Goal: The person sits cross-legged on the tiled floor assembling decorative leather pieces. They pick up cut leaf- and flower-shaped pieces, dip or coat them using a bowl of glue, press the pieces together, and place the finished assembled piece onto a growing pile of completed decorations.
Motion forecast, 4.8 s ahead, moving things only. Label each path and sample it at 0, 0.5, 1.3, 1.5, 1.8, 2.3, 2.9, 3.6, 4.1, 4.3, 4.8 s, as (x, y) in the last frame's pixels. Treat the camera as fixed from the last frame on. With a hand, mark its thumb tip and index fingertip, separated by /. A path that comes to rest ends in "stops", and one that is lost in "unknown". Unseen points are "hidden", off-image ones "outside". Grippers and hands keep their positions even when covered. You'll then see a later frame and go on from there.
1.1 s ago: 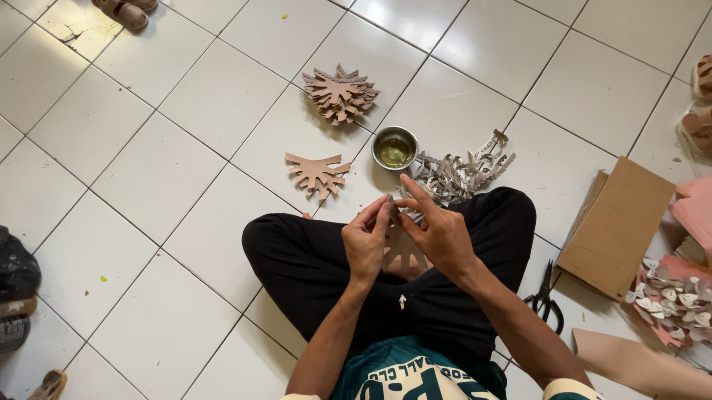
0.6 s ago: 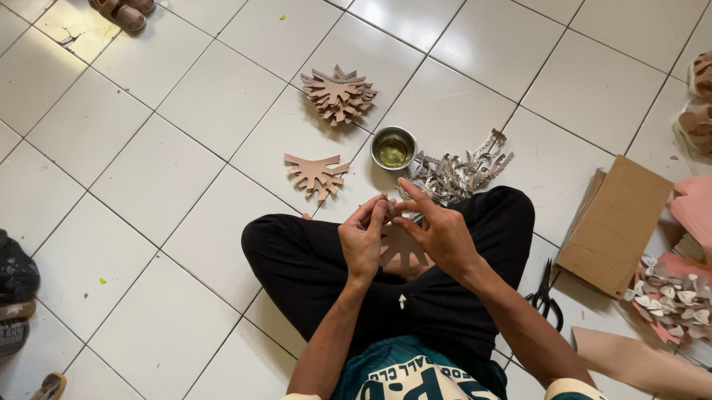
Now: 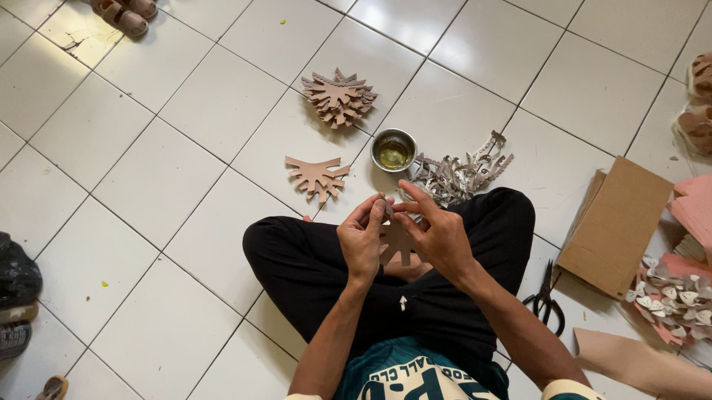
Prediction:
tan leaf-shaped leather cutout: (396, 237) (396, 237) (392, 234) (391, 233) (390, 231) (387, 224) (388, 213) (391, 212) (394, 211) (393, 210) (401, 211)
left hand: (380, 204)/(382, 193) (378, 204)/(381, 193) (378, 205)/(376, 193) (378, 204)/(375, 193) (379, 205)/(375, 195) (370, 204)/(366, 193) (373, 204)/(371, 195) (375, 208)/(370, 196) (385, 205)/(375, 195) (383, 205)/(374, 197) (384, 202)/(362, 183)
right hand: (395, 220)/(403, 181) (395, 218)/(403, 180) (395, 220)/(401, 183) (393, 220)/(397, 183) (393, 216)/(399, 179) (399, 215)/(404, 182) (406, 208)/(427, 168) (426, 189)/(442, 159) (432, 185)/(451, 158) (429, 185)/(451, 160) (417, 203)/(443, 155)

